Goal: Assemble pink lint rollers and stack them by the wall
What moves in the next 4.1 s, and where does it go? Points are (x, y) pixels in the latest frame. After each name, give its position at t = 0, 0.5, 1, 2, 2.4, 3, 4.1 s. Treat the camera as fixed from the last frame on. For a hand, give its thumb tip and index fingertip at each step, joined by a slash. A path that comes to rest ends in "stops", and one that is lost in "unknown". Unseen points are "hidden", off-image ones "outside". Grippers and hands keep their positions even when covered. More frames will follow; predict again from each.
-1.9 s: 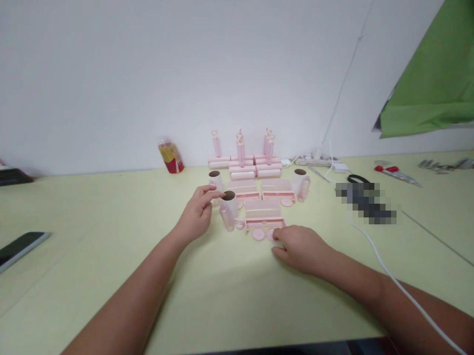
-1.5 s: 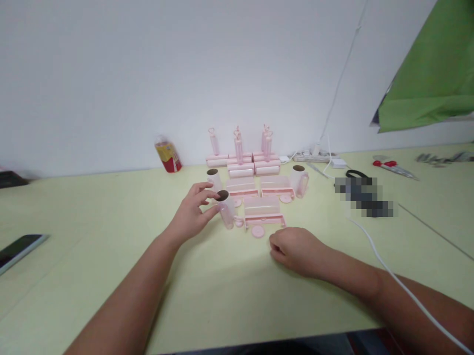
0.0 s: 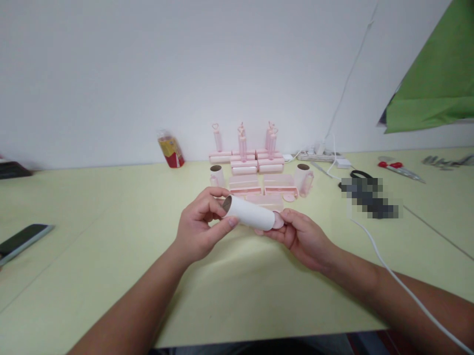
white adhesive paper roll: (250, 213) (255, 213) (245, 202) (238, 230) (248, 231) (248, 236) (252, 238)
round pink end cap: (278, 220) (279, 218) (272, 202) hidden hidden hidden hidden
round pink end cap: (259, 232) (259, 232) (259, 232) hidden hidden (273, 251) (263, 230)
left hand: (235, 222)/(223, 223) (241, 223)/(229, 222) (230, 206)/(213, 194) (244, 226)/(235, 200) (255, 240)/(251, 210) (259, 241)/(256, 217) (265, 248)/(259, 222)
right hand: (279, 212)/(280, 221) (279, 214)/(279, 220) (287, 210)/(280, 205) (269, 250)/(262, 235) (277, 253)/(274, 250) (274, 258)/(274, 256) (272, 238)/(271, 233)

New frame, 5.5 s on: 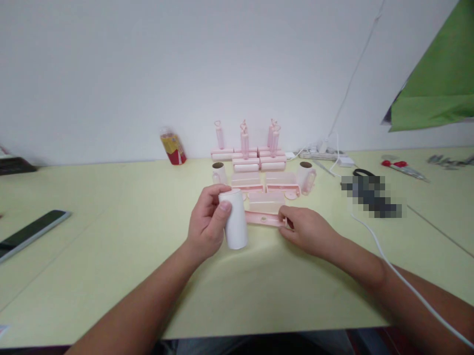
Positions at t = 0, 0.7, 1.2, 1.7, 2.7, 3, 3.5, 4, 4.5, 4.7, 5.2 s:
white adhesive paper roll: (234, 219) (239, 221) (253, 244) (250, 248) (256, 237) (256, 237) (256, 242) (256, 247) (255, 250) (255, 249) (254, 239)
round pink end cap: (232, 191) (236, 192) hidden hidden hidden (269, 234) (270, 240) (269, 246) (269, 250) (270, 249) (266, 238)
pink roller frame: (264, 219) (268, 259) (265, 269) (264, 262) (274, 250) (274, 253) (276, 253) (278, 245) (278, 244) (279, 244) (273, 236)
left hand: (229, 203)/(230, 193) (233, 199)/(235, 193) (262, 218)/(262, 220) (265, 229)/(265, 223) (270, 252)/(274, 214) (271, 242)/(266, 231) (275, 254)/(263, 249) (277, 271)/(264, 255) (277, 277)/(267, 256) (277, 276)/(265, 253) (274, 257)/(255, 240)
right hand: (286, 227)/(284, 224) (282, 233)/(278, 234) (270, 246)/(270, 242) (270, 238)/(268, 239) (270, 228)/(267, 244) (269, 240)/(273, 247) (268, 244)/(271, 250) (265, 256)/(275, 252) (267, 262)/(272, 251) (268, 260)/(275, 252) (265, 247)/(270, 243)

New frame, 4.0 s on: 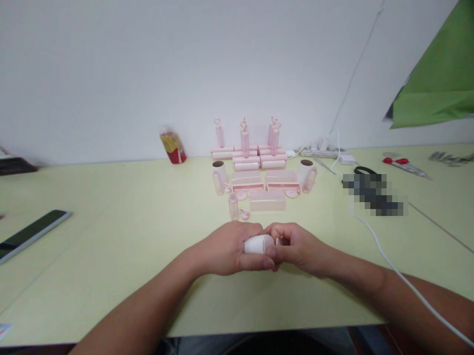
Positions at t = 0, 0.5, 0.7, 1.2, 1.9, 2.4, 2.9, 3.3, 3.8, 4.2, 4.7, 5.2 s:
white adhesive paper roll: (256, 246) (255, 248) (255, 247) (254, 237) (255, 232) (254, 231) (263, 228) (262, 232) (265, 276) (252, 251) (239, 251) (239, 251)
round pink end cap: (269, 244) (269, 248) (270, 247) (266, 236) (266, 229) (264, 227) hidden hidden hidden hidden hidden hidden
pink roller frame: (278, 243) (278, 242) (279, 242) (273, 234) (270, 228) (267, 228) (274, 239) (268, 242) (271, 295) (260, 264) (242, 264) (242, 264)
left hand: (278, 269)/(265, 253) (277, 275)/(267, 254) (277, 274)/(265, 251) (274, 255)/(255, 238) (274, 246)/(256, 231) (273, 244)/(260, 227) (268, 239)/(275, 213) (263, 227)/(270, 208) (257, 303)/(268, 273) (252, 268)/(248, 253) (237, 209)/(228, 201) (254, 218)/(253, 218)
right hand: (265, 254)/(275, 250) (267, 260)/(273, 249) (268, 258)/(275, 250) (266, 245)/(270, 241) (268, 237)/(267, 238) (269, 234)/(261, 222) (274, 223)/(264, 213) (273, 230)/(270, 207) (274, 221)/(269, 217) (269, 228)/(262, 223) (256, 238)/(246, 219) (255, 236)/(245, 221)

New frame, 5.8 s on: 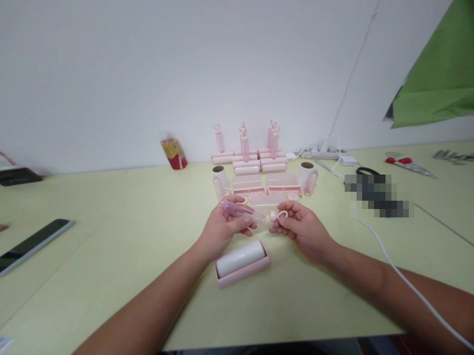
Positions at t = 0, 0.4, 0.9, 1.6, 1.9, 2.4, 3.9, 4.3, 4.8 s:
white adhesive paper roll: (241, 258) (241, 258) (241, 258) (241, 258) (241, 258) (241, 258) (241, 258) (241, 258) (247, 243)
pink roller frame: (244, 271) (244, 271) (244, 271) (244, 271) (244, 271) (244, 271) (244, 271) (244, 271) (254, 253)
translucent pink handle: (243, 212) (245, 214) (246, 213) (246, 215) (247, 218) (253, 228) (253, 239) (256, 226) (265, 209)
pink handle cap with loop: (278, 216) (275, 224) (274, 225) (277, 225) (280, 224) (280, 227) (280, 237) (282, 231) (284, 221)
left hand: (254, 219)/(242, 202) (254, 220)/(244, 204) (253, 219)/(243, 204) (254, 222)/(246, 212) (255, 227)/(250, 215) (250, 236)/(254, 224) (262, 249)/(260, 239) (264, 233)/(250, 211) (253, 265)/(249, 244)
right hand: (277, 218)/(280, 212) (276, 226)/(279, 224) (274, 228)/(278, 227) (273, 227)/(273, 225) (276, 223)/(271, 234) (275, 225)/(276, 239) (273, 233)/(285, 252) (274, 237)/(269, 227) (284, 218)/(276, 214)

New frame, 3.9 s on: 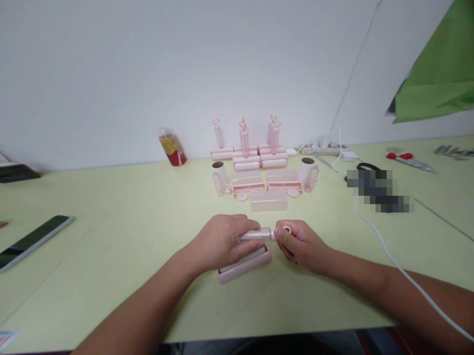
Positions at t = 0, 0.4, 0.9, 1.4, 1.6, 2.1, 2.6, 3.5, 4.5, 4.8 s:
white adhesive paper roll: (242, 257) (242, 257) (248, 238) (224, 211) (223, 210) (227, 208) (232, 211) (234, 206) (255, 189) (261, 195)
pink roller frame: (245, 267) (245, 267) (254, 248) (235, 215) (234, 214) (237, 216) (241, 219) (244, 212) (251, 201) (255, 207)
translucent pink handle: (254, 234) (257, 221) (267, 204) (264, 218) (263, 219) (261, 221) (262, 225) (263, 219) (240, 230) (238, 233)
pink handle cap with loop: (281, 232) (283, 226) (285, 215) (296, 227) (296, 228) (288, 231) (288, 235) (289, 230) (233, 254) (224, 255)
translucent pink roller cover: (269, 201) (269, 201) (269, 201) (269, 201) (269, 201) (269, 201) (269, 201) (269, 201) (281, 204) (286, 208)
left hand: (263, 244)/(260, 234) (264, 228)/(250, 207) (253, 260)/(250, 239) (236, 200)/(240, 207) (236, 200)/(239, 204) (242, 205)/(240, 199) (249, 212)/(245, 205) (225, 189)/(238, 190) (252, 207)/(252, 215) (256, 212)/(253, 213)
right hand: (273, 228)/(285, 247) (275, 232)/(269, 222) (284, 213)/(276, 209) (282, 231)/(276, 220) (279, 231)/(275, 220) (275, 233)/(266, 221) (273, 237)/(264, 223) (272, 230)/(266, 217) (277, 212)/(272, 195) (277, 217)/(273, 202)

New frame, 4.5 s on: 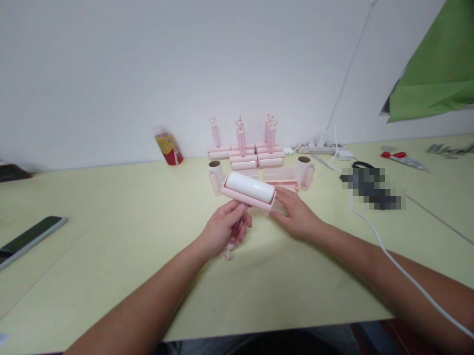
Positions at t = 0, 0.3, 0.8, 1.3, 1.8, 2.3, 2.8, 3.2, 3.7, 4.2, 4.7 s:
white adhesive paper roll: (250, 187) (257, 193) (263, 202) (263, 204) (264, 206) (267, 210) (270, 214) (271, 214) (273, 215) (277, 208) (249, 223)
pink roller frame: (247, 200) (251, 205) (255, 212) (255, 214) (256, 215) (259, 219) (261, 223) (262, 223) (263, 225) (264, 209) (249, 207)
translucent pink handle: (236, 229) (234, 232) (236, 234) (243, 222) (245, 222) (248, 223) (252, 229) (254, 229) (240, 246) (236, 207) (220, 183)
pink handle cap with loop: (230, 252) (220, 254) (217, 258) (216, 259) hidden hidden hidden hidden (214, 268) (206, 207) (198, 160)
translucent pink roller cover: (277, 203) (281, 207) (283, 184) (273, 196) (271, 201) (275, 206) (274, 214) (275, 214) (276, 215) (279, 207) (249, 225)
left hand: (248, 205)/(248, 214) (252, 211)/(249, 212) (256, 218)/(254, 219) (256, 219)/(254, 222) (257, 221)/(256, 221) (259, 225)/(260, 221) (263, 233)/(263, 228) (262, 231)/(262, 228) (262, 235)/(262, 234) (255, 214)/(258, 222) (234, 201)/(231, 203)
right hand: (274, 211)/(269, 194) (273, 216)/(270, 201) (294, 190)/(289, 186) (282, 201)/(280, 189) (278, 207)/(275, 191) (286, 203)/(288, 184) (273, 219)/(271, 200) (272, 223)/(269, 197) (269, 229)/(266, 202) (276, 208)/(263, 205) (262, 244)/(257, 217)

